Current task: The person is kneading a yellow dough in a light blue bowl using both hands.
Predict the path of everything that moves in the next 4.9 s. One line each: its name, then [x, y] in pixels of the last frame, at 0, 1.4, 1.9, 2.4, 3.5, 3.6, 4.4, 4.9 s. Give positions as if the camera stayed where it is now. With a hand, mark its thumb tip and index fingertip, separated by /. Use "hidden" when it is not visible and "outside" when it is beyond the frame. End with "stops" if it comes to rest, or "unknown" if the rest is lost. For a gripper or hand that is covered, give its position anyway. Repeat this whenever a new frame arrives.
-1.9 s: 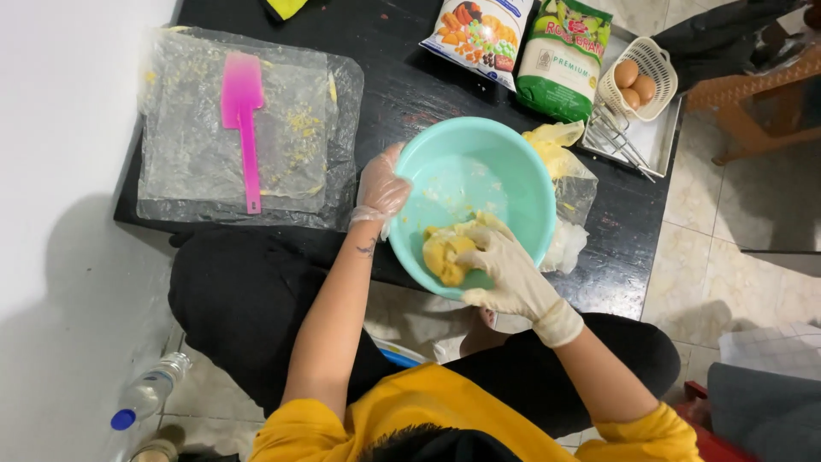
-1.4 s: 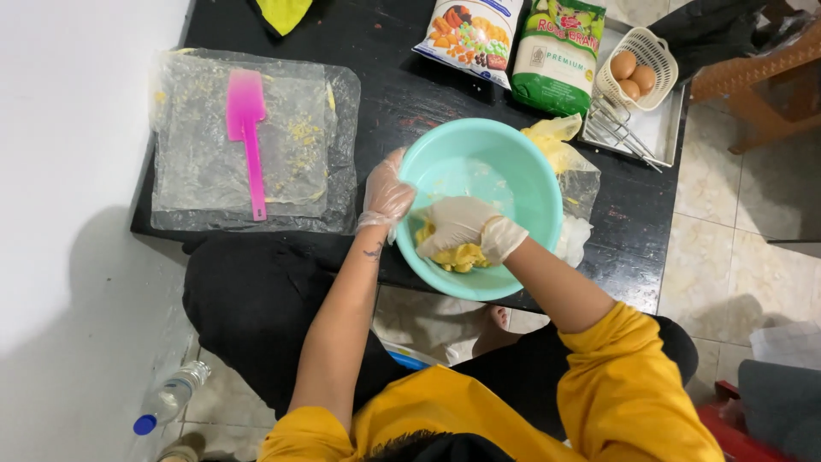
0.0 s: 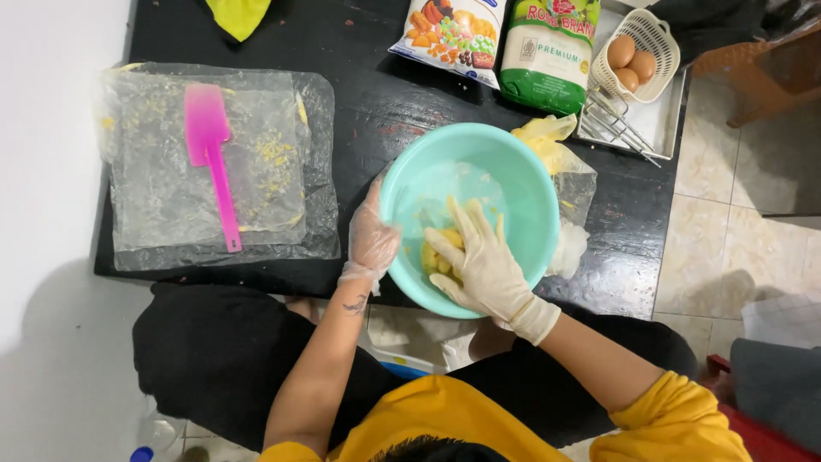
yellow dough: [449, 250] [450, 249] [443, 255] [471, 243] [458, 274] [458, 279] [482, 225] [497, 236]
light blue plastic bowl: [468, 221] [470, 203] [473, 216] [479, 216] [474, 223] [478, 226] [481, 222] [477, 216]
left hand: [401, 222]/[392, 174] [397, 206]/[387, 158] [404, 209]/[397, 165] [412, 224]/[392, 174] [404, 228]/[394, 183] [409, 227]/[398, 182] [418, 233]/[404, 183] [418, 226]/[401, 176]
right hand: [436, 278]/[426, 230] [464, 286]/[440, 221] [441, 286]/[448, 233] [469, 264]/[467, 221] [441, 282]/[428, 257] [439, 302]/[430, 267] [462, 250]/[481, 209] [490, 253]/[506, 220]

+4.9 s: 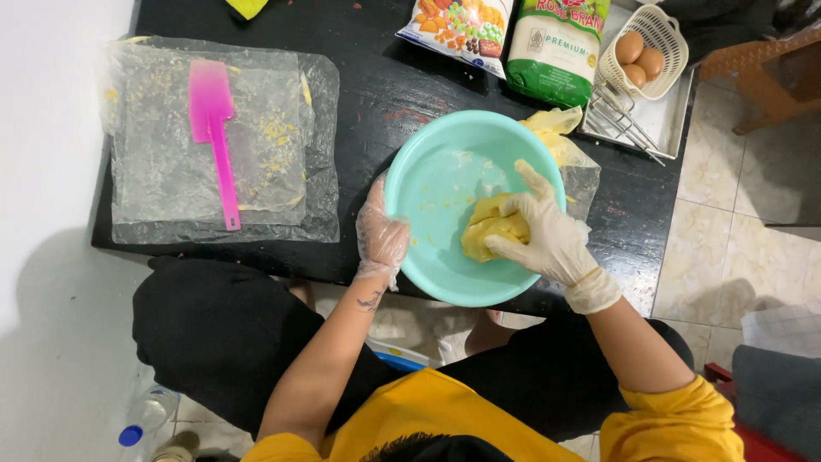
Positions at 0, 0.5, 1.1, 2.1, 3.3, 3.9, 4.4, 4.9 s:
yellow dough: [494, 228] [469, 211] [461, 206] [440, 229] [451, 188] [448, 223] [441, 237] [438, 240]
light blue plastic bowl: [475, 208] [471, 196] [475, 207] [478, 202] [482, 190] [467, 218] stops
left hand: [416, 217]/[400, 166] [411, 216]/[405, 163] [417, 226]/[393, 176] [416, 187]/[398, 155] [417, 220]/[399, 169] [394, 203]/[394, 163] stops
right hand: [487, 245]/[503, 213] [424, 229]/[433, 194] [410, 182]/[435, 189] [419, 234]/[447, 211] [458, 140]/[467, 149] [510, 179]/[500, 172] [432, 201]/[454, 211] [419, 278]/[411, 217]

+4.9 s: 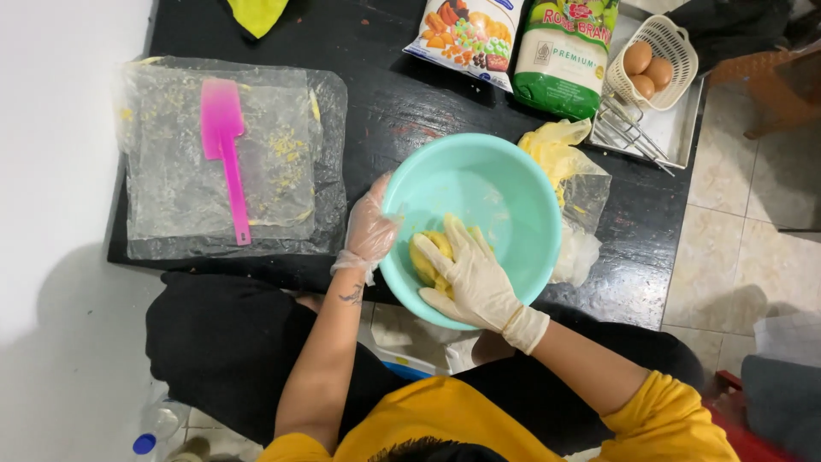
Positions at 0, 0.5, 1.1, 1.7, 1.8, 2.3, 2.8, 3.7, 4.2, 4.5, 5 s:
yellow dough: [441, 257] [441, 235] [445, 260] [439, 256] [444, 253] [465, 253] [464, 257] [466, 251] [472, 241] [482, 286] [477, 284]
right hand: [423, 295]/[414, 236] [408, 224]/[433, 200] [436, 292]/[446, 262] [435, 269]/[443, 219] [439, 255]/[450, 208] [473, 251]/[493, 222] [436, 238]/[428, 200] [433, 217]/[448, 208] [438, 193]/[458, 193] [440, 362]/[457, 290] [513, 271]/[494, 248]

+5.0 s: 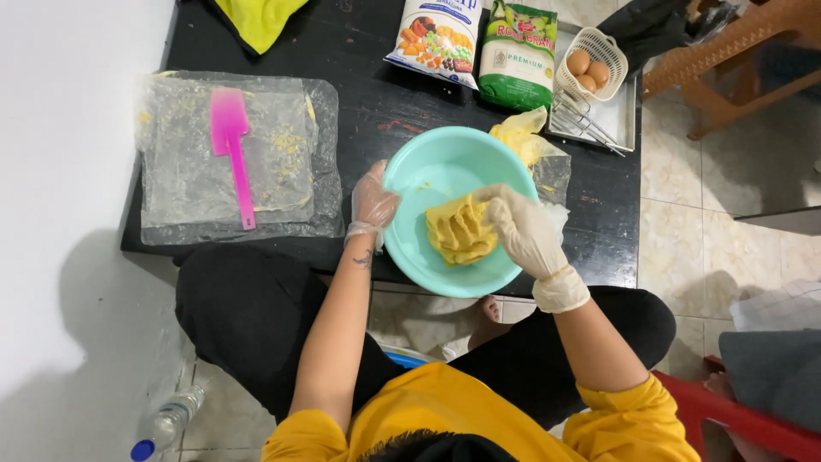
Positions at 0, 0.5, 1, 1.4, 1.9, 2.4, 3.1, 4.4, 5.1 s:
yellow dough: [462, 230] [449, 236] [435, 213] [443, 212] [444, 239] [459, 220] [460, 188] [462, 214] [456, 233]
light blue plastic bowl: [460, 212] [461, 203] [453, 191] [457, 197] [462, 201] [460, 205] [456, 192] [461, 201] [467, 209]
right hand: [490, 205]/[473, 196] [425, 243]/[441, 204] [415, 217]/[423, 187] [410, 186]/[431, 181] [440, 259]/[450, 207] [450, 229]/[446, 182] [467, 182]/[431, 159] [436, 240]/[430, 208] [452, 247]/[422, 193]

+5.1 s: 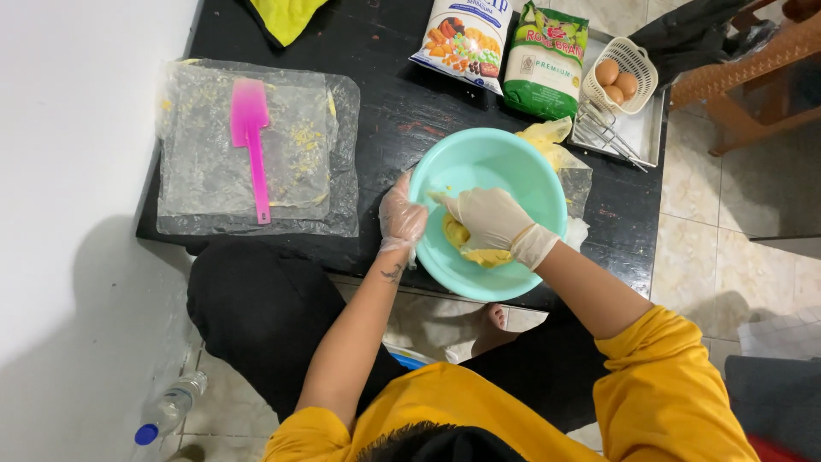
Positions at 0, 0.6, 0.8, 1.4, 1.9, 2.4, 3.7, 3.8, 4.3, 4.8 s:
yellow dough: [475, 240] [483, 219] [483, 218] [461, 203] [466, 207] [468, 237] [460, 206] [460, 209] [466, 218] [467, 243]
light blue plastic bowl: [488, 216] [486, 216] [493, 216] [486, 211] [491, 215] [491, 219] [485, 198] [482, 198] [489, 211] [485, 223]
left hand: [422, 210]/[422, 172] [418, 209]/[419, 172] [427, 210]/[429, 172] [426, 207]/[425, 168] [427, 209]/[425, 167] [429, 197]/[427, 165] [421, 188]/[428, 144] [418, 192]/[428, 146] [420, 199]/[416, 159] [417, 200]/[422, 165]
right hand: [469, 254]/[442, 197] [487, 215]/[515, 196] [496, 196]/[507, 199] [438, 222]/[453, 170] [456, 184]/[466, 179] [452, 254]/[478, 170] [442, 217]/[449, 173] [437, 211]/[446, 172] [443, 189]/[456, 175] [445, 247]/[481, 174]

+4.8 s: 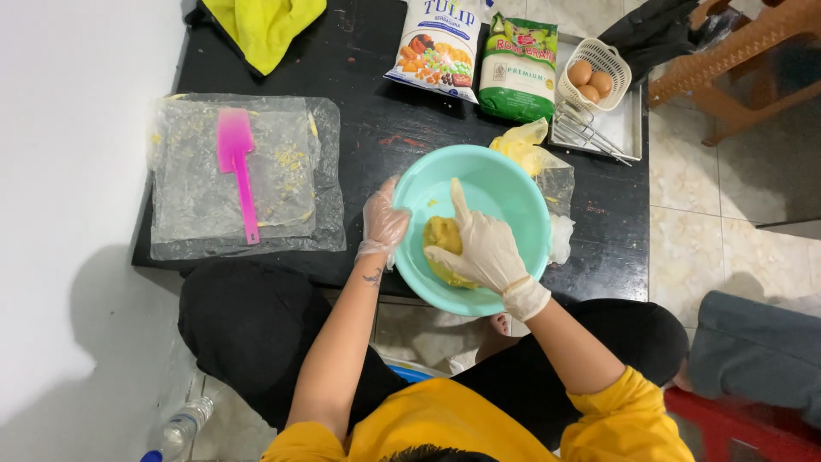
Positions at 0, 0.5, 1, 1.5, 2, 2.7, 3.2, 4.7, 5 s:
yellow dough: [450, 250] [455, 259] [479, 226] [465, 218] [449, 232] [452, 224] [466, 251] [467, 243] [459, 240]
right hand: [429, 256]/[458, 182] [441, 271]/[434, 230] [480, 223]/[505, 190] [469, 206]/[464, 179] [440, 258]/[449, 204] [415, 203]/[431, 198] [455, 286]/[443, 241] [466, 207]/[460, 202] [465, 247]/[466, 222]

